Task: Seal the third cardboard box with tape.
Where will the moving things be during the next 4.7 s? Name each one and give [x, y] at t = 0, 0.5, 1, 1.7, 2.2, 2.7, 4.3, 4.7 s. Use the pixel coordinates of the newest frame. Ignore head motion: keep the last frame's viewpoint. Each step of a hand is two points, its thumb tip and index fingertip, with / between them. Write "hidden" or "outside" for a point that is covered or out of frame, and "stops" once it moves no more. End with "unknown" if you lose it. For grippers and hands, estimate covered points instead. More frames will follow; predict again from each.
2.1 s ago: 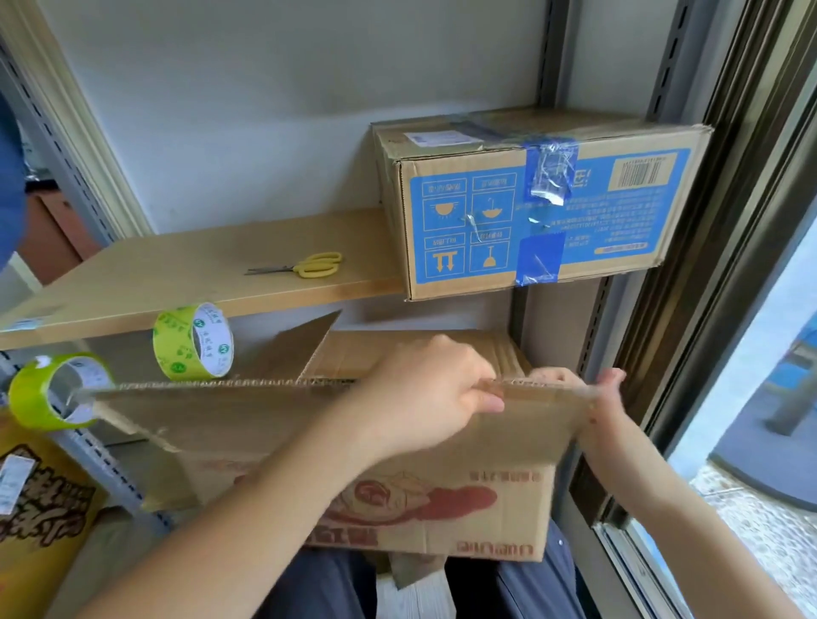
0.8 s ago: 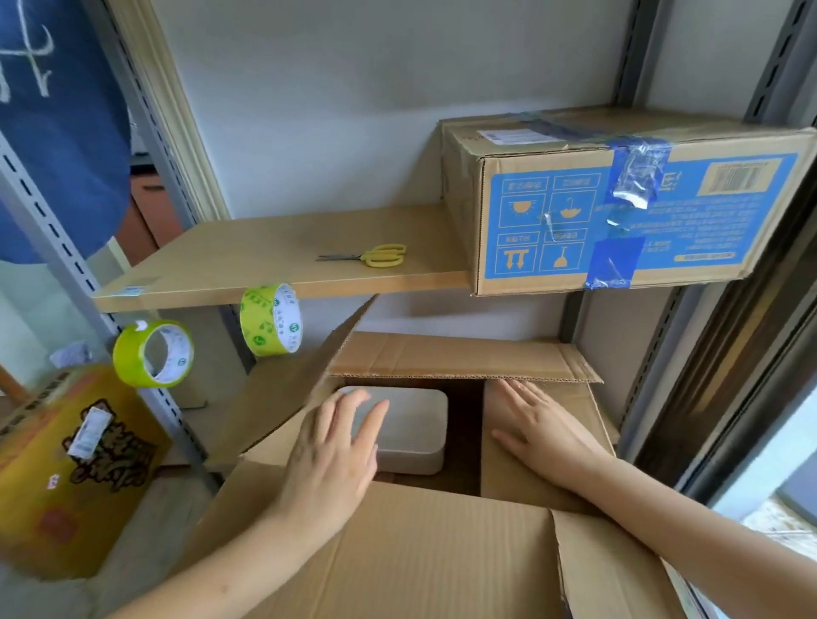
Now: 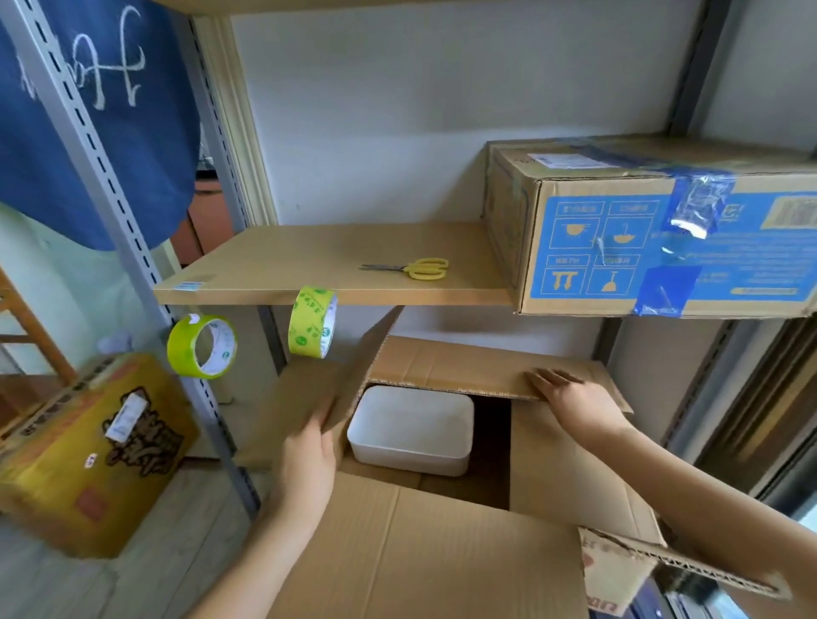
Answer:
brown cardboard box with red print: [440, 479] [444, 525] [449, 521] [462, 522] [463, 515] [466, 444] hidden hidden
green patterned tape roll: [313, 323] [313, 323] [313, 323] [313, 323] [313, 323] [313, 323] [314, 323] [379, 329]
left hand: [327, 431]/[325, 390] [256, 490]/[257, 510] [266, 523]/[249, 569] [377, 530]/[389, 472] [328, 523]/[309, 480] [268, 455]/[300, 443] unknown
right hand: [546, 394]/[526, 364] [564, 351]/[589, 354] [562, 313]/[595, 289] [515, 397]/[509, 381] [641, 494]/[647, 513] [659, 431]/[638, 442] [311, 270]/[318, 311] unknown

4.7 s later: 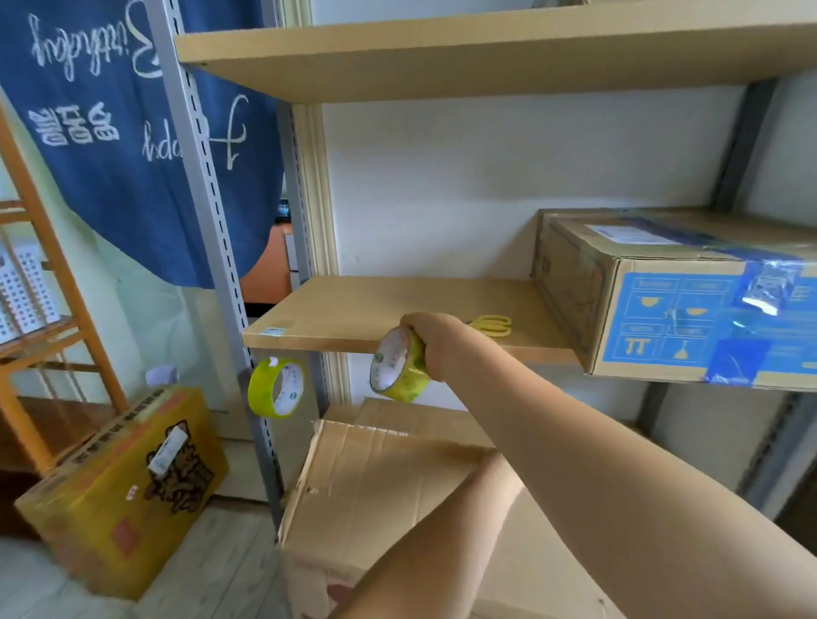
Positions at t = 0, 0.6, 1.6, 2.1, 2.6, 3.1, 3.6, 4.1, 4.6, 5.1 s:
brown cardboard box with red print: hidden [476, 502] [502, 503] [502, 503] [502, 503] [502, 503] [502, 503] [502, 503] [500, 519] [502, 519]
green patterned tape roll: [457, 382] [613, 406] [673, 491] [647, 595] [622, 572] [637, 549] [636, 539] [627, 543] [620, 512] [674, 603]

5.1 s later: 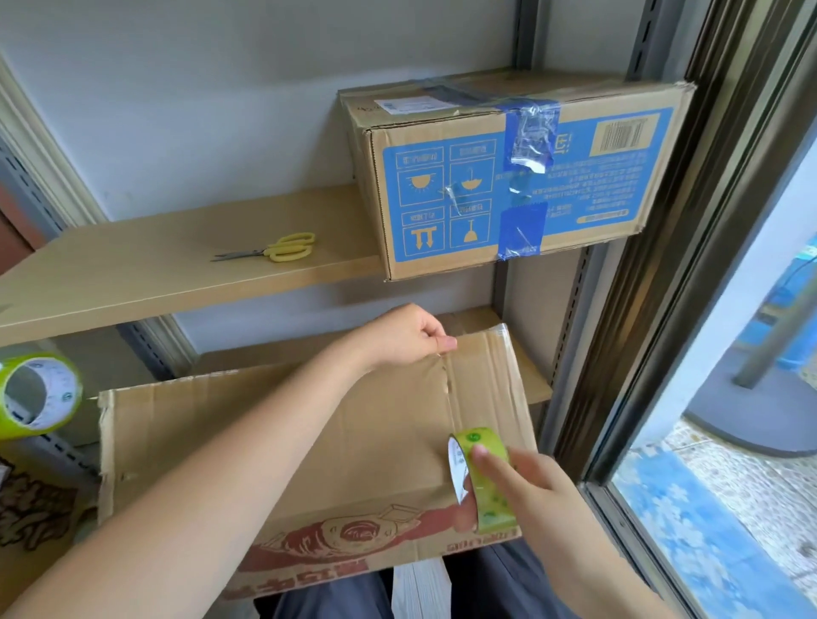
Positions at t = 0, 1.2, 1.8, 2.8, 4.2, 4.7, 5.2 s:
brown cardboard box with red print: [325, 459] [345, 437] [354, 403] [352, 387] stops
green patterned tape roll: [481, 480] [484, 527] [476, 475] hidden [473, 437] [483, 465] [491, 463]
yellow-handled scissors: [271, 250] [271, 250] [271, 250] [263, 253] [428, 349] [422, 342] [549, 394]
left hand: [460, 340]/[443, 355] [451, 464]/[479, 424] [434, 411]/[472, 385] [323, 373]/[338, 354] [473, 423]/[457, 422] [481, 420]/[476, 420] [478, 421]/[489, 426]
right hand: [470, 443]/[459, 482] [473, 472]/[456, 513] [481, 476]/[464, 488] [279, 240]/[273, 242] [439, 368]/[439, 345] [429, 350]/[427, 340] [553, 411]/[564, 421]

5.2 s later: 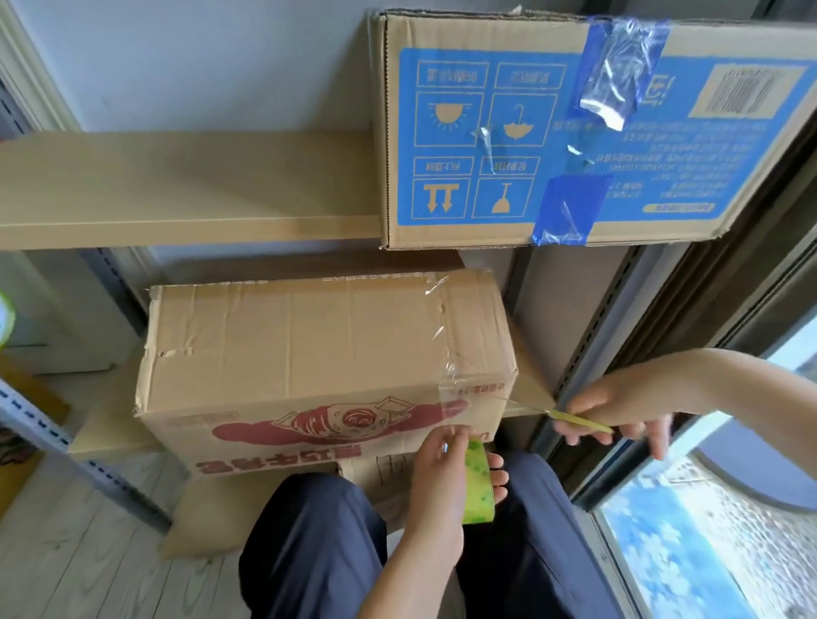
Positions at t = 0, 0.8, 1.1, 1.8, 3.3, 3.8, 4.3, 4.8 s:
brown cardboard box with red print: [325, 364] [325, 364] [325, 364] [325, 364] [337, 372] [340, 353] [350, 379] [368, 359]
green patterned tape roll: [475, 481] [341, 428] [274, 373] [133, 300] [123, 289] stops
yellow-handled scissors: [559, 416] [275, 237] [211, 196] [225, 190] stops
left hand: [468, 432]/[480, 440] [339, 379]/[351, 386] [265, 312]/[278, 319] [121, 238]/[136, 234] [420, 309]/[413, 281] [477, 288]/[449, 257] [512, 458]/[508, 408] [237, 380]/[232, 361]
right hand: [562, 440]/[571, 451] [276, 292]/[334, 276] [233, 163]/[235, 160] [110, 201]/[119, 214] [447, 422]/[440, 356] [493, 315]/[523, 311] [548, 410]/[527, 354] [334, 299]/[323, 279]

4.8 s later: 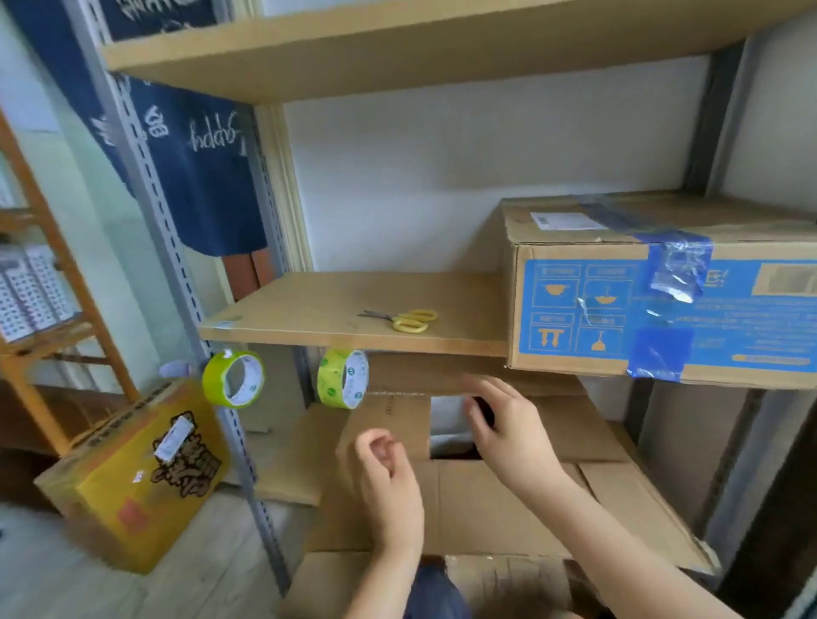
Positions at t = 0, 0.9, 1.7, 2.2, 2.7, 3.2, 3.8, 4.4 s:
brown cardboard box with red print: [485, 466] [485, 466] [456, 479] [464, 467] [473, 467] stops
green patterned tape roll: [342, 378] [326, 368] [673, 592] [619, 533] [605, 520] [595, 525] [598, 525] [598, 539]
left hand: [392, 446]/[392, 431] [336, 332]/[345, 343] [582, 441]/[559, 437] [581, 478]/[564, 464] [622, 500]/[619, 511] [601, 492]/[611, 502] [609, 504]/[620, 521] [604, 517]/[620, 535]
right hand: [467, 397]/[459, 382] [336, 327]/[340, 340] [638, 482]/[614, 480] [602, 459]/[582, 456] [578, 442]/[559, 442] [560, 438]/[552, 438] [557, 461]/[556, 440] [568, 480]/[573, 482]

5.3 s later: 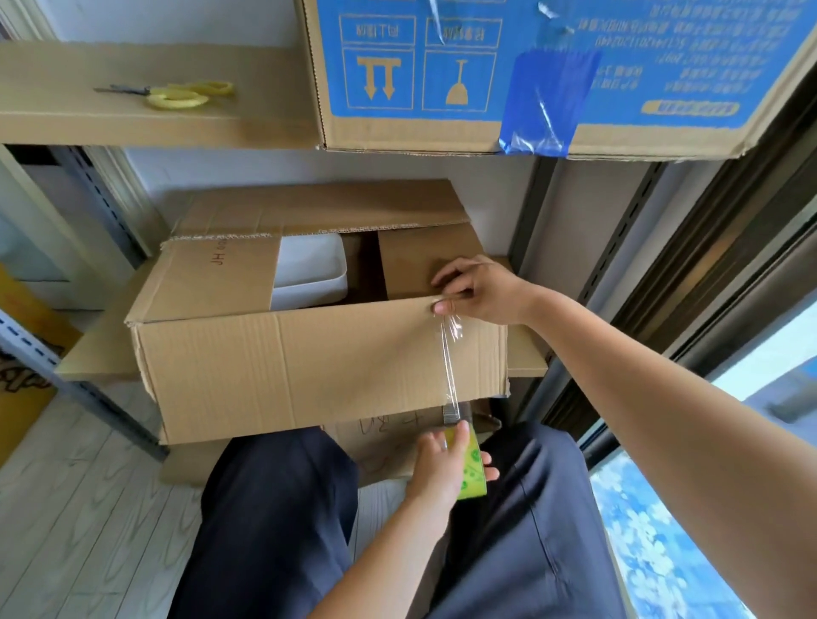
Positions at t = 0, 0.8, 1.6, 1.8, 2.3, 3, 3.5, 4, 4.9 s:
green patterned tape roll: [466, 461] [465, 446] [461, 420] [447, 431] [445, 438] [442, 445] [453, 454] [458, 507] [445, 527]
yellow-handled scissors: [163, 93] [163, 93] [163, 93] [163, 93] [162, 95] [472, 361] [547, 353] [561, 413] [476, 463]
left hand: [466, 419]/[452, 430] [466, 427]/[472, 426] [480, 391]/[470, 371] [427, 423]/[419, 424] [115, 176]/[135, 171] [441, 439]/[418, 418] [469, 432]/[460, 410] [460, 452]/[469, 449] [445, 469]/[453, 471]
right hand: [432, 310]/[443, 315] [433, 312]/[438, 287] [463, 374]/[456, 343] [443, 399]/[439, 362] [190, 77]/[155, 56] [458, 415]/[470, 365] [510, 384]/[498, 380] [539, 428]/[553, 462] [462, 492]/[502, 501]

